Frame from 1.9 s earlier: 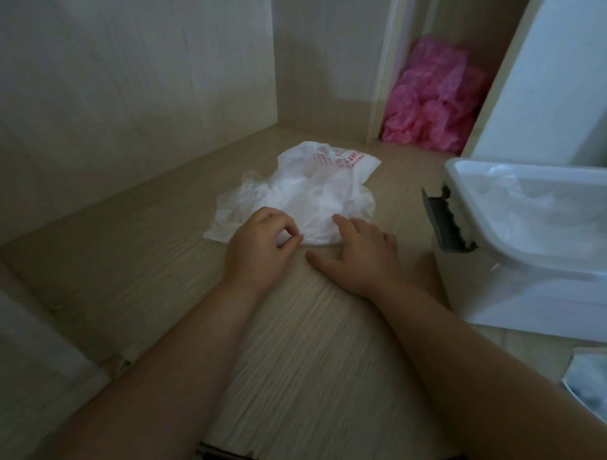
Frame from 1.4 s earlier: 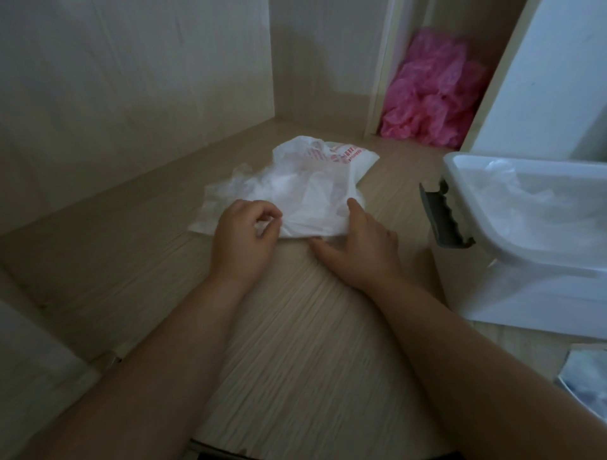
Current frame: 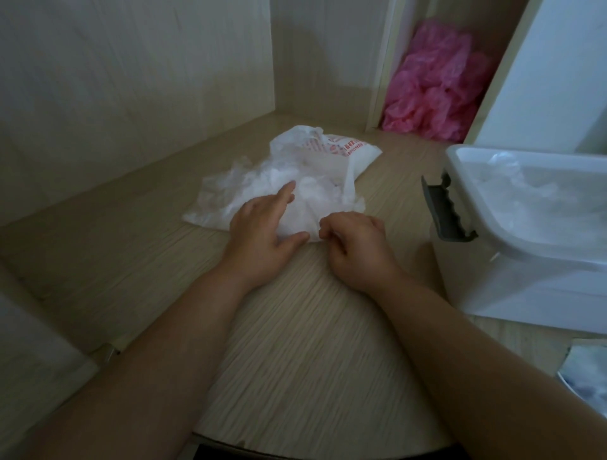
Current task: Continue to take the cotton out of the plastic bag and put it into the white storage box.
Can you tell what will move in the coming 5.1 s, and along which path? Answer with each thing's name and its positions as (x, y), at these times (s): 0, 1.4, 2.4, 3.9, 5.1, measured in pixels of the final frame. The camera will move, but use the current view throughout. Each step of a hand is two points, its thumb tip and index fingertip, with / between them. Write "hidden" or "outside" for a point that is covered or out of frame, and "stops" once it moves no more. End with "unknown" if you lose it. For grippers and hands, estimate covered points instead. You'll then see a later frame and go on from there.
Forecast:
clear plastic glove: (289, 194) (275, 138) (509, 205) (548, 202) (548, 202)
left hand: (310, 233)/(294, 181) (202, 48)/(192, 38) outside/(589, 170) (304, 160)/(307, 144) (269, 205)/(270, 208)
right hand: (335, 239)/(320, 237) (304, 166)/(315, 158) outside (355, 142)/(336, 138) (290, 236)/(326, 192)

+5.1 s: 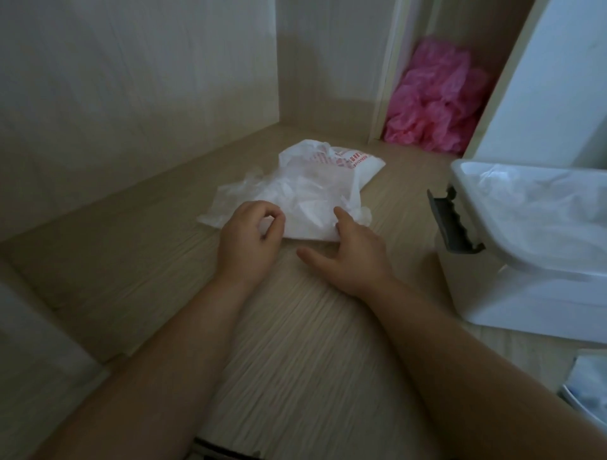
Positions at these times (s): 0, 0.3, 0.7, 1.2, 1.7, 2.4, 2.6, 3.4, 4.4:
clear plastic glove: (294, 201) (284, 201) (288, 184) (346, 225) (393, 159) (579, 210) (606, 215) (562, 222) (532, 211)
left hand: (278, 216)/(278, 218) (246, 178)/(247, 182) (250, 153)/(252, 160) (353, 180)/(352, 180) (388, 123)/(372, 150) (568, 206)/(567, 185) (578, 250)/(566, 213) (533, 240)/(534, 220) (290, 226)/(282, 211)
right hand: (298, 247)/(333, 203) (292, 252)/(318, 212) (308, 203)/(314, 185) (332, 146)/(333, 179) (424, 102)/(411, 117) outside outside (584, 224)/(587, 205) (329, 230)/(337, 211)

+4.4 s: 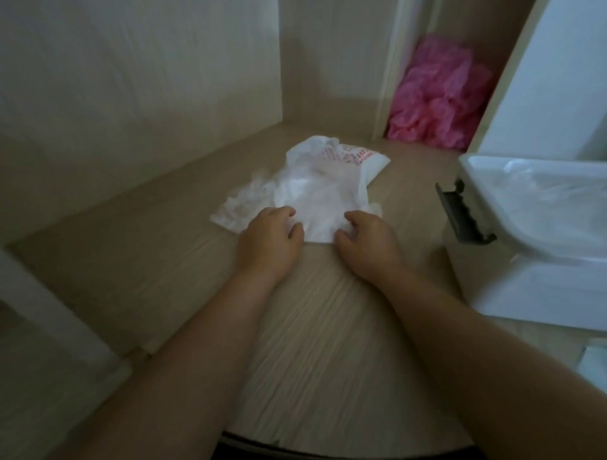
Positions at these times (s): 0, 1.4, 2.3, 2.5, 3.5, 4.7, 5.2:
clear plastic glove: hidden (297, 206) (267, 173) (270, 180) (455, 163) (573, 205) (557, 200)
left hand: (298, 222)/(290, 208) (307, 216)/(299, 204) (252, 183)/(259, 190) (248, 163)/(256, 163) (539, 41)/(476, 63) (566, 244)/(556, 215) (571, 210)/(556, 183)
right hand: (336, 226)/(344, 207) (313, 236)/(329, 213) (302, 249)/(324, 215) (299, 234)/(333, 190) (502, 76)/(501, 30) outside/(605, 174) (593, 214)/(593, 203)

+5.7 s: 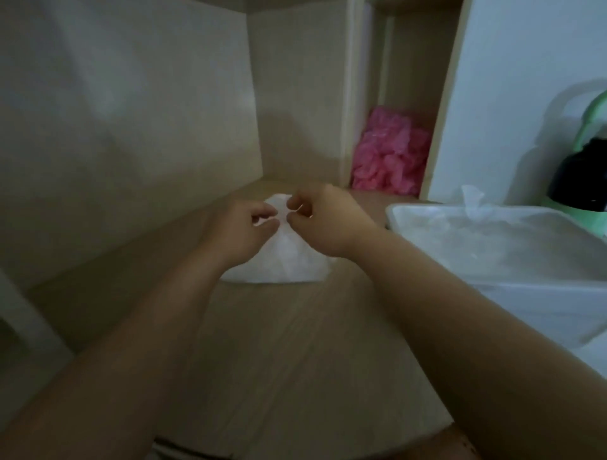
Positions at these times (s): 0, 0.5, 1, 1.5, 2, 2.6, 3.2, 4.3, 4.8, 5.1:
clear plastic glove: hidden hidden (270, 248) (263, 244) (251, 229) (318, 226) (438, 216) (470, 239) stops
left hand: (279, 218)/(280, 210) (265, 267)/(256, 258) (260, 267)/(259, 268) (245, 251)/(246, 252) (213, 211)/(214, 216) (311, 204)/(305, 177) (379, 151)/(372, 124) (480, 252)/(474, 238) (293, 221)/(293, 213) (270, 270)/(267, 255)
right hand: (293, 206)/(288, 196) (292, 269)/(295, 254) (291, 271)/(298, 263) (276, 269)/(298, 246) (258, 266)/(281, 242) (313, 202)/(308, 191) (486, 178)/(505, 143) (489, 257)/(506, 259) (307, 208)/(303, 197) (296, 263)/(299, 239)

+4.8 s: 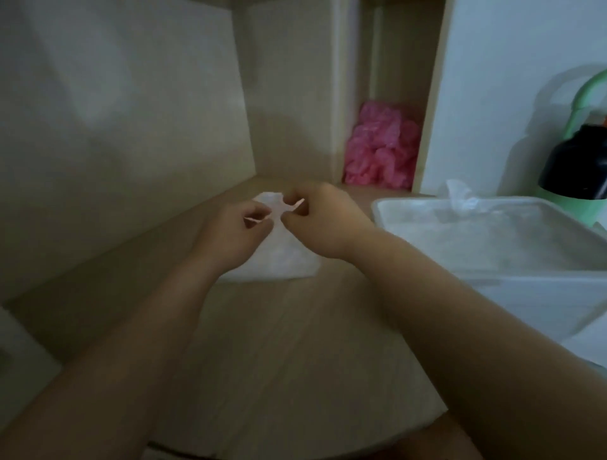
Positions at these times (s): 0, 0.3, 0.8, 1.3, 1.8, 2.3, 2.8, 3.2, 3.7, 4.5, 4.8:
clear plastic glove: hidden hidden (253, 247) (254, 248) (246, 247) (211, 231) (290, 211) (445, 230) (480, 232) (422, 224) (422, 224)
left hand: (275, 219)/(275, 211) (257, 269)/(254, 254) (253, 267)/(254, 268) (252, 266)/(250, 273) (223, 244)/(223, 246) (180, 209)/(185, 214) (244, 167)/(228, 159) (440, 214)/(417, 194) (447, 269)/(449, 247) (453, 237)/(443, 228) (356, 182)/(361, 177)
right hand: (285, 206)/(283, 195) (282, 261)/(286, 237) (266, 272)/(285, 245) (261, 277)/(283, 247) (255, 282)/(274, 257) (216, 251)/(243, 227) (315, 166)/(309, 176) (480, 195)/(477, 191) (535, 190)/(549, 160) (487, 218)/(495, 223) (354, 179)/(360, 197)

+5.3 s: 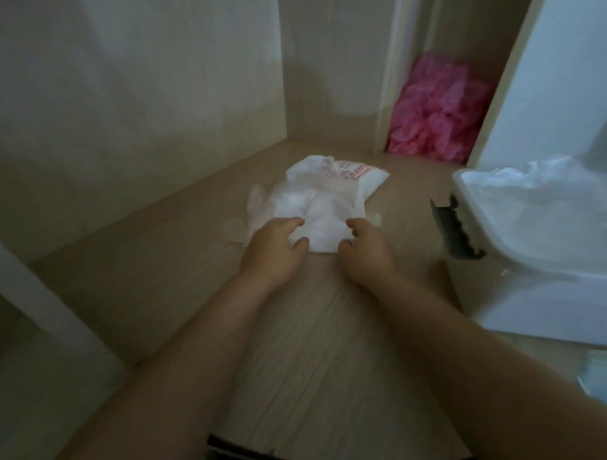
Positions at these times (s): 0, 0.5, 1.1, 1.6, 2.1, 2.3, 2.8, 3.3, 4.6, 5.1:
clear plastic glove: (299, 211) (299, 211) (311, 210) (312, 218) (324, 220) (312, 215) (322, 225) (308, 231) (589, 207) (567, 224)
left hand: (305, 236)/(301, 216) (309, 229)/(306, 228) (276, 197)/(277, 198) (307, 217)/(304, 210) (306, 203)/(315, 203) (297, 200)/(302, 195) (313, 198)/(272, 167) (289, 205)/(288, 198) (564, 260)/(539, 233) (533, 265)/(523, 256)
right hand: (343, 237)/(347, 215) (336, 234)/(344, 215) (313, 240)/(354, 198) (337, 223)/(343, 235) (325, 215)/(323, 211) (320, 226)/(325, 231) (355, 219)/(348, 204) (345, 213)/(336, 203) outside (593, 268)/(568, 248)

